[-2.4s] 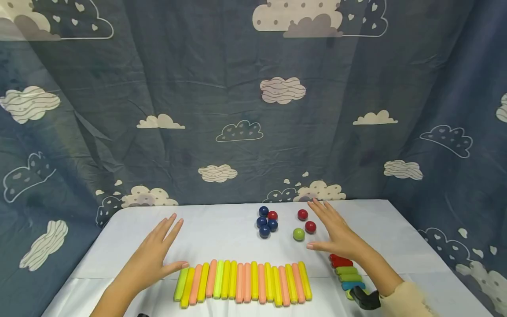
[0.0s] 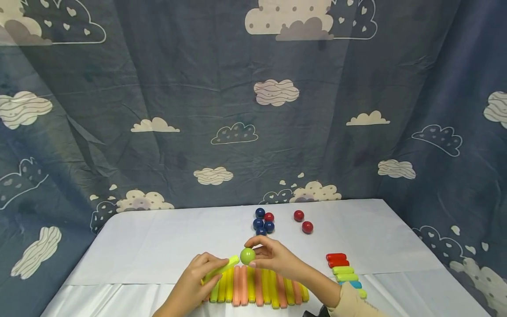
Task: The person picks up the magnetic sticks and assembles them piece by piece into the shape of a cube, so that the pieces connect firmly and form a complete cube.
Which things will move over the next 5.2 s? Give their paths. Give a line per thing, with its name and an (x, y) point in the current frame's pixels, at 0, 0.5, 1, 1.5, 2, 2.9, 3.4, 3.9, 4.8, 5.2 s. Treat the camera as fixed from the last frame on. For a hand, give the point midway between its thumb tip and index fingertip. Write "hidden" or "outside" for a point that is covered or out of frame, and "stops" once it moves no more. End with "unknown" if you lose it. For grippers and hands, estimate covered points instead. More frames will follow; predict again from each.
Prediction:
long light green magnetic stick: (223, 269) (225, 269) (218, 261) hidden hidden (212, 277) (218, 282) (220, 283) (213, 282) (213, 283)
green magnetic ball: (247, 255) (245, 256) (231, 243) (219, 243) (219, 243) (223, 247) (228, 252) (223, 252) (211, 248) (212, 248)
long yellow magnetic stick: (304, 291) (304, 291) (304, 291) (304, 291) (300, 273) (267, 258) (253, 255) (249, 253) (237, 247) (237, 247)
left hand: (232, 267) (245, 258) (238, 244) (228, 241) (227, 241) (231, 244) (236, 248) (241, 245) (230, 240) (230, 241)
right hand: (255, 253) (253, 253) (284, 252) (301, 272) (304, 270) (271, 253) (257, 252) (258, 250) (308, 223) (309, 223)

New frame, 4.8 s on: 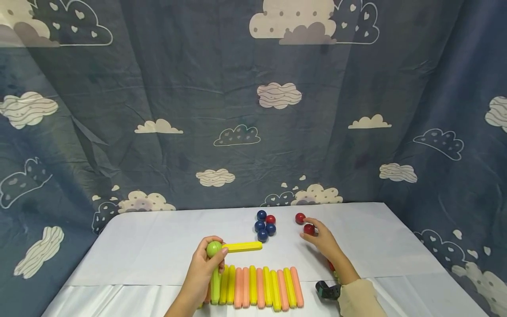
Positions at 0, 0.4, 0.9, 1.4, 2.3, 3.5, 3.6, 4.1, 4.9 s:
long light green magnetic stick: (215, 284) (216, 284) (216, 284) (218, 283) (215, 282) (217, 282) (219, 279) (235, 260) (237, 254)
long yellow magnetic stick: (242, 247) (243, 247) (242, 246) (242, 247) (238, 244) (240, 246) (240, 243) (239, 231) (220, 236)
red magnetic ball: (309, 230) (307, 229) (278, 237) (269, 243) (265, 240) (267, 242) (266, 238) (260, 218) (224, 217)
long pink magnetic stick: (297, 286) (297, 286) (297, 286) (297, 286) (296, 286) (275, 269) (274, 265) (272, 232) (245, 221)
right hand: (309, 225) (311, 226) (283, 235) (275, 241) (296, 277) (276, 259) (276, 256) (276, 229) (251, 219)

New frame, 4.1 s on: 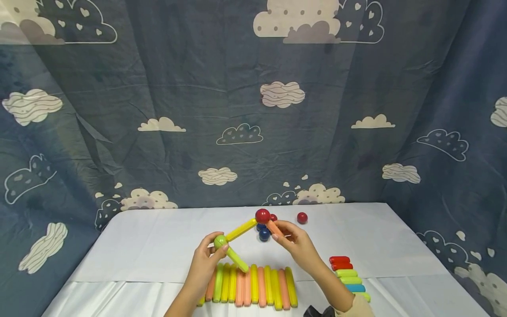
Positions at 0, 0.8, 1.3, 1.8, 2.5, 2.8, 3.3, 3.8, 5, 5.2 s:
long light green magnetic stick: (237, 259) (239, 253) (240, 253) (240, 253) (240, 252) (239, 253) (239, 252) (238, 245) (243, 248) (242, 248)
green magnetic ball: (221, 242) (218, 250) (218, 253) (219, 253) (218, 253) (218, 253) (218, 253) (218, 253) (224, 256) (224, 255)
long yellow magnetic stick: (241, 230) (222, 234) (221, 239) stops
red magnetic ball: (262, 217) (226, 216) (224, 216) (221, 215) (221, 216) (219, 216) (218, 215) (216, 213) (211, 217) (210, 222)
long pink magnetic stick: (275, 231) (248, 219) (246, 218) (244, 218) (244, 217) (243, 217) (241, 215) (239, 213) (229, 219) (229, 222)
dark blue magnetic ball: (265, 235) (265, 235) (265, 235) (265, 235) (265, 237) (264, 230) (263, 215) (261, 213) (247, 221) (247, 221)
left hand: (234, 237) (229, 245) (235, 214) (238, 212) (238, 213) (236, 212) (235, 211) (233, 210) (223, 217) (219, 218)
right hand: (278, 228) (253, 218) (251, 217) (259, 223) (269, 235) (270, 227) (271, 213) (272, 213) (278, 229) (279, 230)

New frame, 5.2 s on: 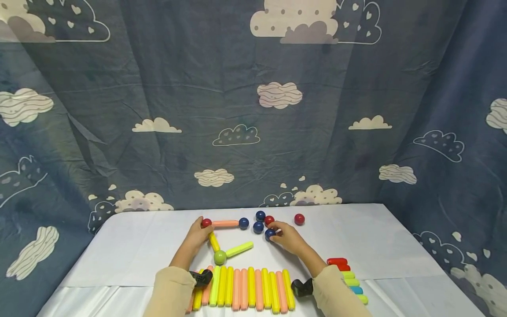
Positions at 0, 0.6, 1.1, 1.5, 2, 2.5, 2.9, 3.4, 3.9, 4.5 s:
long yellow magnetic stick: (214, 241) (205, 230) (209, 231) (212, 231) (213, 238) stops
dark blue magnetic ball: (270, 234) (270, 235) (260, 241) (257, 244) (257, 250) (257, 250) (257, 250) (257, 250) (257, 255) (257, 257)
long yellow magnetic stick: (288, 290) (288, 290) (288, 290) (288, 290) (288, 290) (291, 291) (283, 259) (259, 229) (252, 235) (254, 238)
left hand: (216, 219) (238, 238) (238, 248) (240, 248) (233, 238) (226, 241) stops
right hand: (276, 231) (276, 232) (266, 238) (264, 241) (283, 264) (290, 280) (284, 246) (267, 217) (258, 224) (260, 225)

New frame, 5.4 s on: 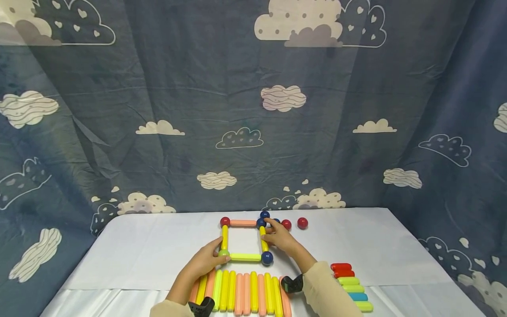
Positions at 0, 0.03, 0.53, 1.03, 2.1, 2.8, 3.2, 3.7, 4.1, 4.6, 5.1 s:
long yellow magnetic stick: (187, 298) (187, 298) (187, 298) (185, 297) (178, 280) (188, 256) (211, 239) (235, 229) (246, 229) (242, 228) (240, 229)
short light green magnetic stick: (364, 306) (364, 306) (364, 306) (364, 306) (356, 307) (296, 251) (269, 241) (263, 247) (261, 248) stops
dark blue magnetic ball: (277, 222) (277, 222) (284, 229) stops
left hand: (235, 245) (235, 245) (221, 246) (203, 281) (188, 261) (193, 245) (216, 230) (239, 221) (250, 221) (245, 217) (238, 222)
right hand: (270, 227) (270, 227) (283, 224) (335, 268) (351, 305) (299, 248) (274, 237) (266, 241) (263, 242) (258, 237) (252, 230)

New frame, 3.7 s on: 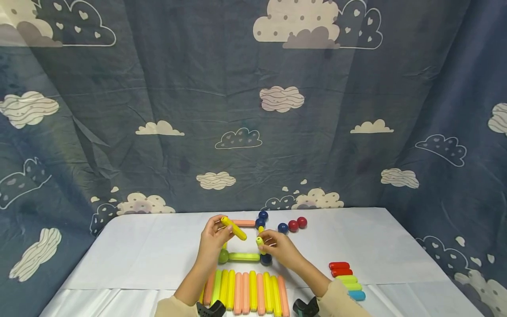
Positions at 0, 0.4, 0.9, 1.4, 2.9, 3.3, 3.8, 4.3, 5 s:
long pink magnetic stick: (193, 291) (193, 291) (193, 291) (193, 291) (193, 291) (193, 291) (193, 291) (194, 291) (198, 260)
left hand: (238, 220) (249, 220) (244, 217) (237, 221) (235, 235) (234, 246) (227, 246) (207, 280) (207, 247)
right hand: (265, 241) (262, 242) (257, 236) (251, 230) (252, 233) (267, 242) (277, 231) (287, 228) (287, 228)

